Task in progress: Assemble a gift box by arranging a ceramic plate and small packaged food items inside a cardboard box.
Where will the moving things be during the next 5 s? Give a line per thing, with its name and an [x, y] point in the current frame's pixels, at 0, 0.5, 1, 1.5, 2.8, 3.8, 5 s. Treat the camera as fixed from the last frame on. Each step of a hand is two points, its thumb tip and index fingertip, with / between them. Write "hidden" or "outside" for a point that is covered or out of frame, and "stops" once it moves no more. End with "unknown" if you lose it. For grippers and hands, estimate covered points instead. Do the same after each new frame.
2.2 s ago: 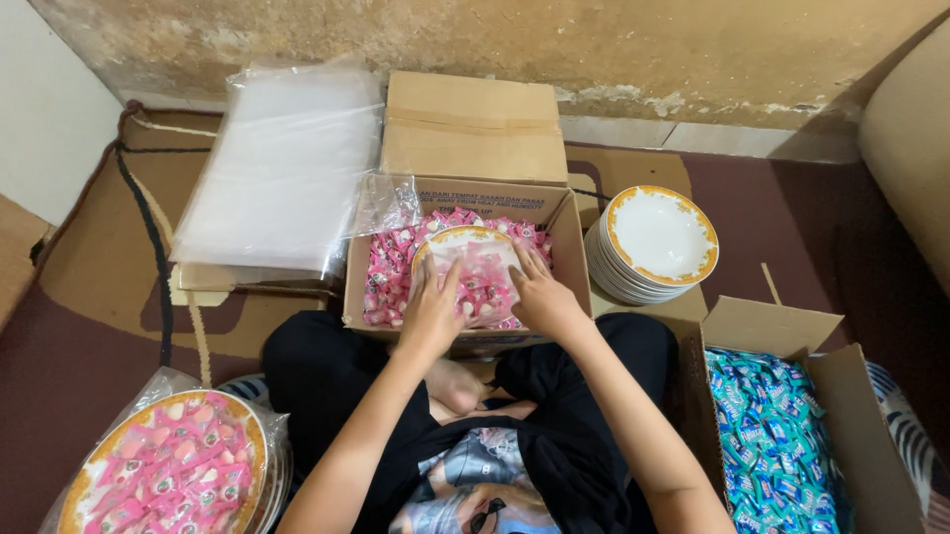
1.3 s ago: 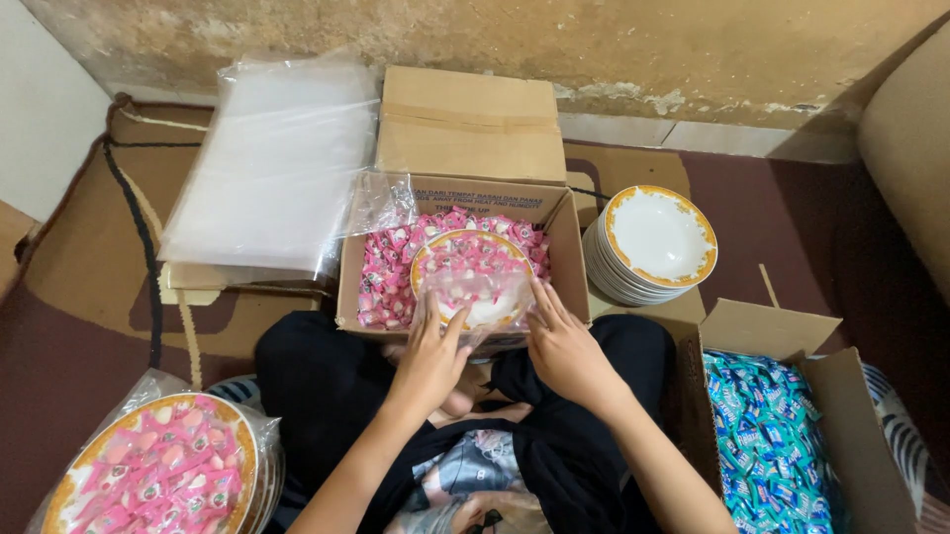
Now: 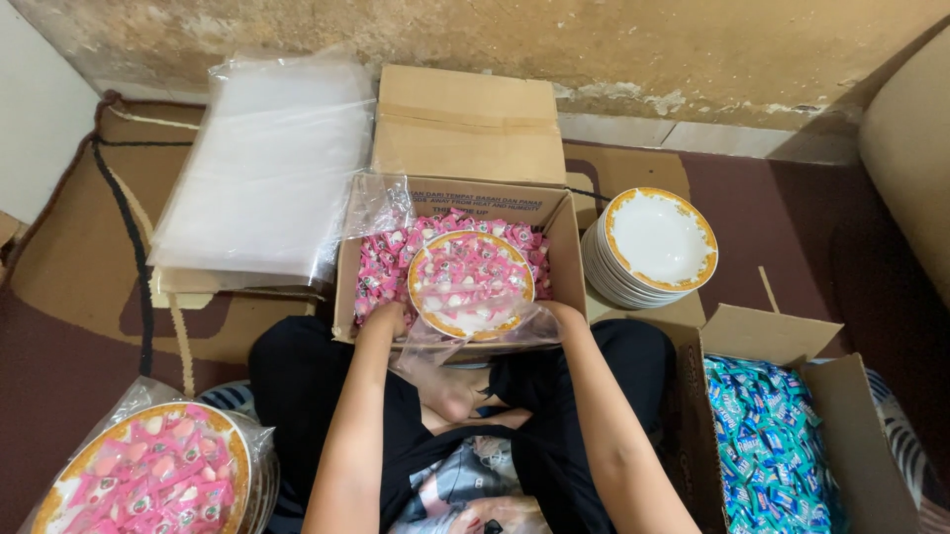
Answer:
handful of pink wrapped candies: hidden hidden hidden [379, 270] [450, 284] hidden hidden
handful of pink wrapped candies: hidden hidden hidden [558, 295] [510, 289] hidden hidden
left hand: [408, 334]/[409, 318] [398, 321]/[395, 315] [395, 320]/[392, 310] [392, 270]/[394, 250] [452, 311]/[470, 290] [391, 261]/[398, 252] [409, 330]/[410, 323]
right hand: [527, 310]/[540, 309] [532, 317]/[532, 316] [534, 311]/[535, 311] [574, 289]/[571, 276] [529, 294]/[521, 284] [549, 257]/[550, 251] [531, 309]/[538, 312]

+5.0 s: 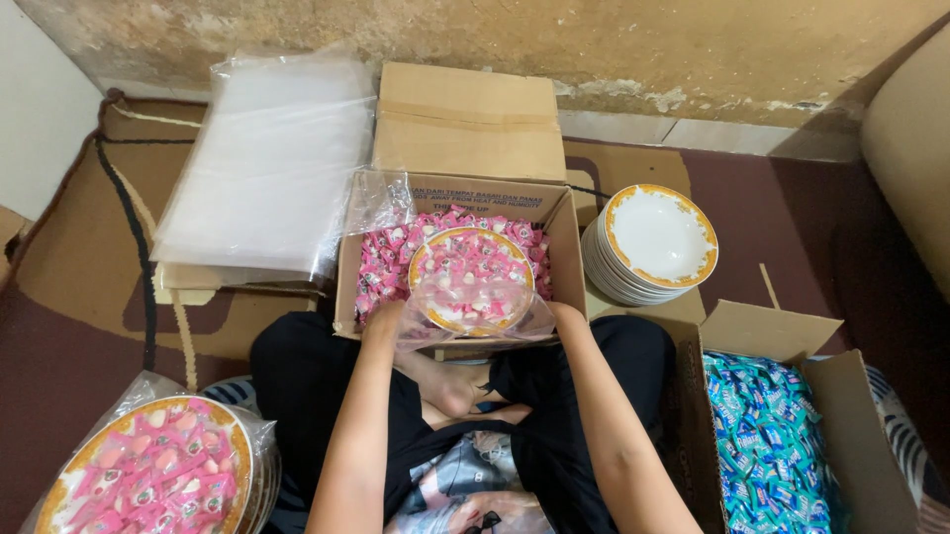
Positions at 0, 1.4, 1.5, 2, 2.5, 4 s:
handful of pink wrapped candies: hidden hidden hidden [396, 274] [451, 301] hidden
handful of pink wrapped candies: hidden hidden hidden [573, 263] [503, 298] hidden
left hand: [409, 331]/[411, 323] [401, 305]/[401, 310] [409, 307]/[402, 308] [389, 282]/[395, 259] [454, 307]/[466, 289] [401, 314]/[396, 310]
right hand: [532, 309]/[539, 312] [542, 297]/[542, 299] [542, 295]/[543, 299] [577, 267]/[577, 259] [512, 299]/[509, 289] [530, 302]/[531, 303]

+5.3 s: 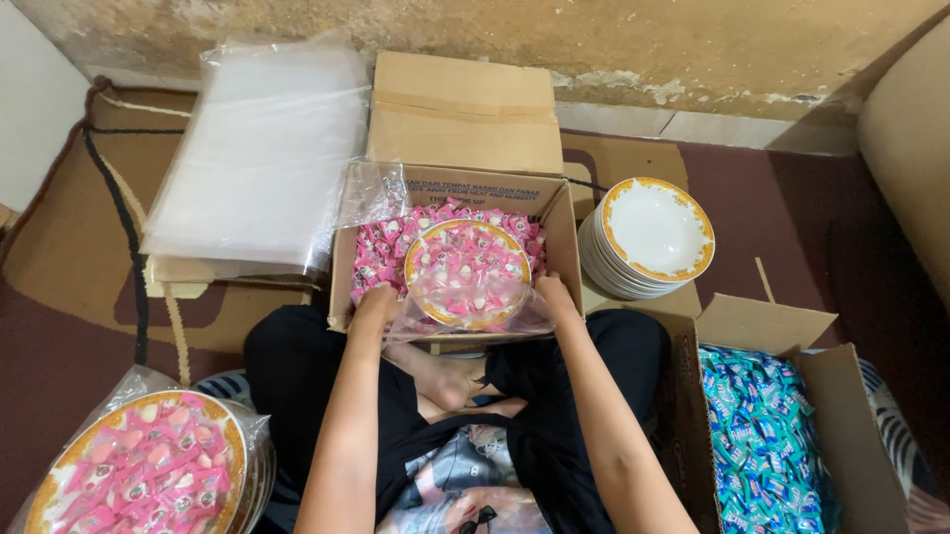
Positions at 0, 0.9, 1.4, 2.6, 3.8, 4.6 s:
handful of pink wrapped candies: hidden [386, 266] [379, 263] [445, 280] hidden hidden
handful of pink wrapped candies: hidden [539, 267] [582, 253] [502, 284] hidden hidden
left hand: [402, 301]/[397, 301] [392, 281]/[389, 251] [398, 279]/[381, 240] [443, 313]/[460, 284] [403, 289]/[408, 291] [406, 294]/[407, 303]
right hand: [535, 294]/[544, 275] [539, 282]/[535, 263] [575, 257]/[582, 241] [514, 301]/[505, 269] [538, 304]/[541, 298] [527, 299]/[526, 300]

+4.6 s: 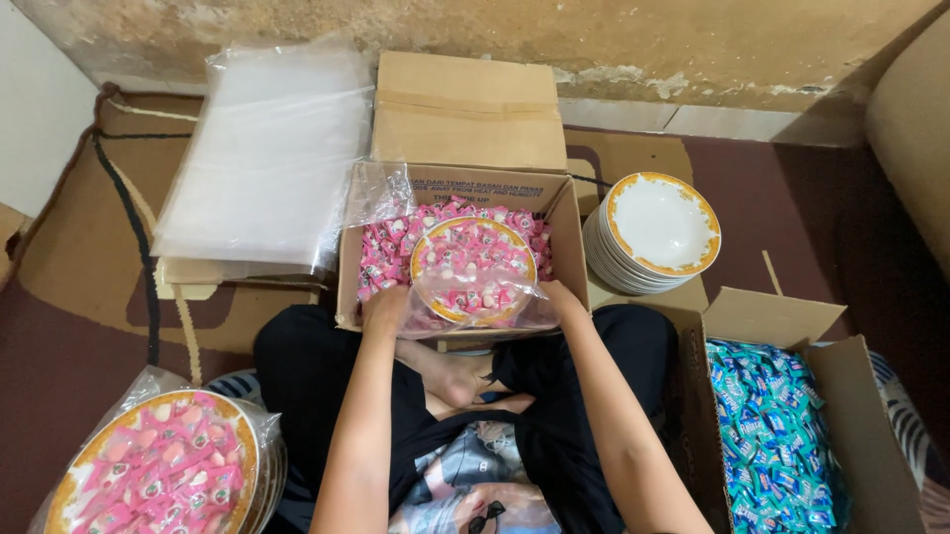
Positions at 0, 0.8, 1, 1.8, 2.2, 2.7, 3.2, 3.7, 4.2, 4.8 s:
handful of pink wrapped candies: hidden hidden hidden hidden hidden [382, 266] [458, 302] [458, 291] hidden hidden
handful of pink wrapped candies: hidden hidden hidden hidden hidden [549, 297] [518, 300] [503, 288] hidden hidden
left hand: [412, 299]/[413, 308] [400, 302]/[404, 297] [396, 297]/[395, 292] [400, 292]/[397, 287] [395, 292]/[392, 283] [390, 265]/[388, 244] [455, 306]/[466, 282] [447, 285]/[465, 266] [435, 275]/[446, 250] [455, 294]/[465, 280]
right hand: [533, 302]/[532, 303] [539, 299]/[535, 303] [537, 305]/[535, 304] [525, 319]/[532, 305] [533, 313]/[535, 307] [547, 303]/[543, 296] [531, 305]/[525, 295] [513, 280]/[503, 278] [518, 289]/[512, 291] [522, 296]/[513, 297]

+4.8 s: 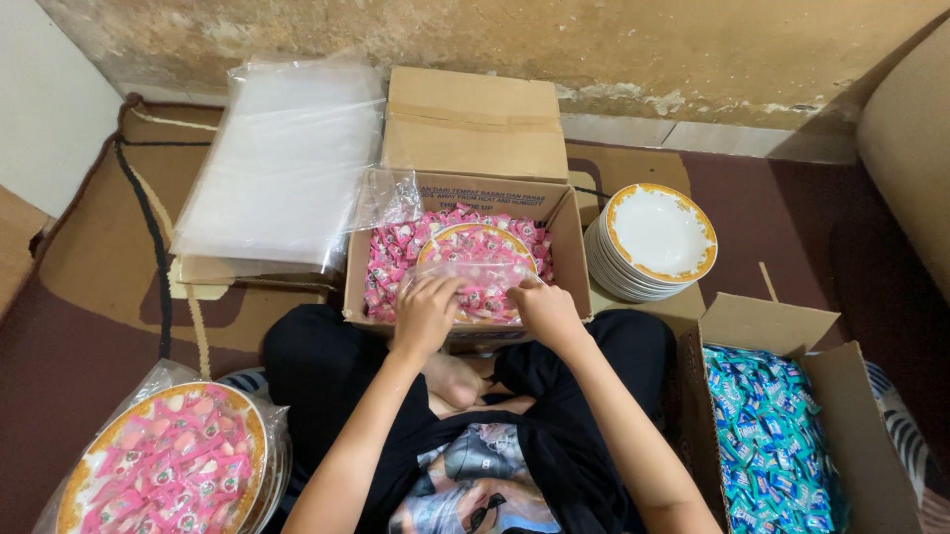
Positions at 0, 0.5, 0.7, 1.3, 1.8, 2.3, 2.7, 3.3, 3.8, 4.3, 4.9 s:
gold-rimmed ceramic plate with pink candies: [477, 276] [477, 276] [477, 276] [476, 284] [480, 272] [492, 254] [496, 232] [528, 216] [568, 201] [542, 220] [527, 232]
clear plastic bag: [475, 276] [473, 277] [473, 284] [473, 296] [474, 298] [479, 283] [476, 269] [496, 251] [527, 231] [508, 250] [501, 259]
left hand: [457, 297]/[468, 283] [448, 300]/[457, 284] [392, 262]/[396, 251] [428, 286]/[425, 292] [429, 293]/[425, 268] [405, 254]/[435, 272] [443, 237]/[471, 245] [408, 249]/[444, 242] [428, 267]/[424, 269] [502, 298]/[503, 280] [473, 316]/[488, 298]
right hand: [522, 300]/[514, 302] [519, 305]/[505, 282] [563, 263]/[555, 252] [527, 273]/[531, 282] [530, 267]/[532, 269] [541, 261]/[547, 262] [550, 243]/[555, 247] [580, 232]/[584, 235] [613, 231]/[618, 236] [588, 245]/[594, 250] [573, 258]/[580, 262]

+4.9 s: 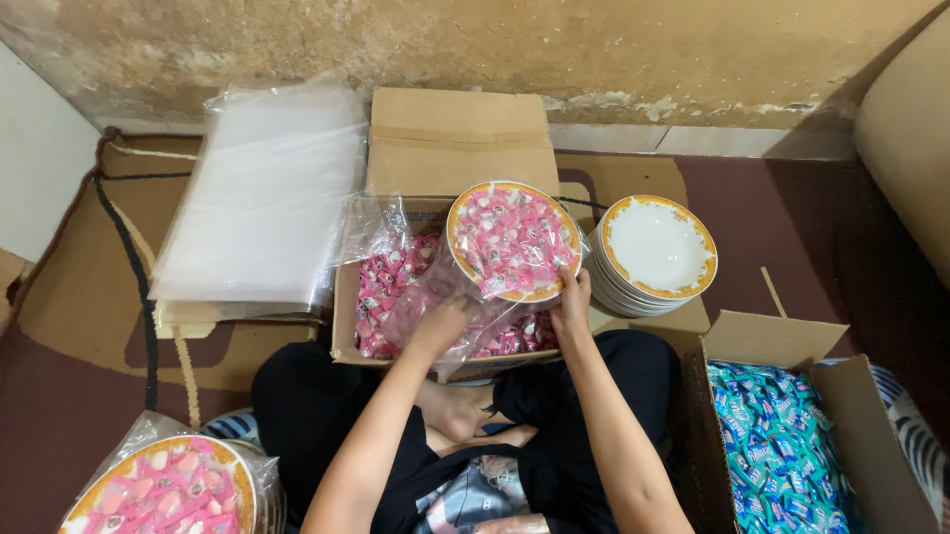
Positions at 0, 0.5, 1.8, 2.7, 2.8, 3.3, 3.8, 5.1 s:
gold-rimmed ceramic plate with pink candies: [514, 242] [509, 247] [521, 245] [522, 233] [518, 234] [501, 253] [483, 241] [486, 263]
clear plastic bag: [488, 270] [490, 272] [488, 277] [502, 261] [504, 258] [501, 257] [483, 244] [486, 263]
left hand: [463, 329]/[477, 310] [478, 300]/[474, 282] [415, 310]/[414, 301] [471, 262]/[454, 254] [477, 261]/[468, 255] [447, 235]/[465, 237] [411, 254]/[436, 248] [398, 271]/[427, 271]
right hand: [561, 266]/[568, 270] [558, 265]/[566, 266] [570, 263]/[578, 268] [565, 265]/[578, 270] [563, 264]/[576, 271] [551, 276]/[561, 276] [577, 271]/[547, 282] [533, 265]/[539, 255]

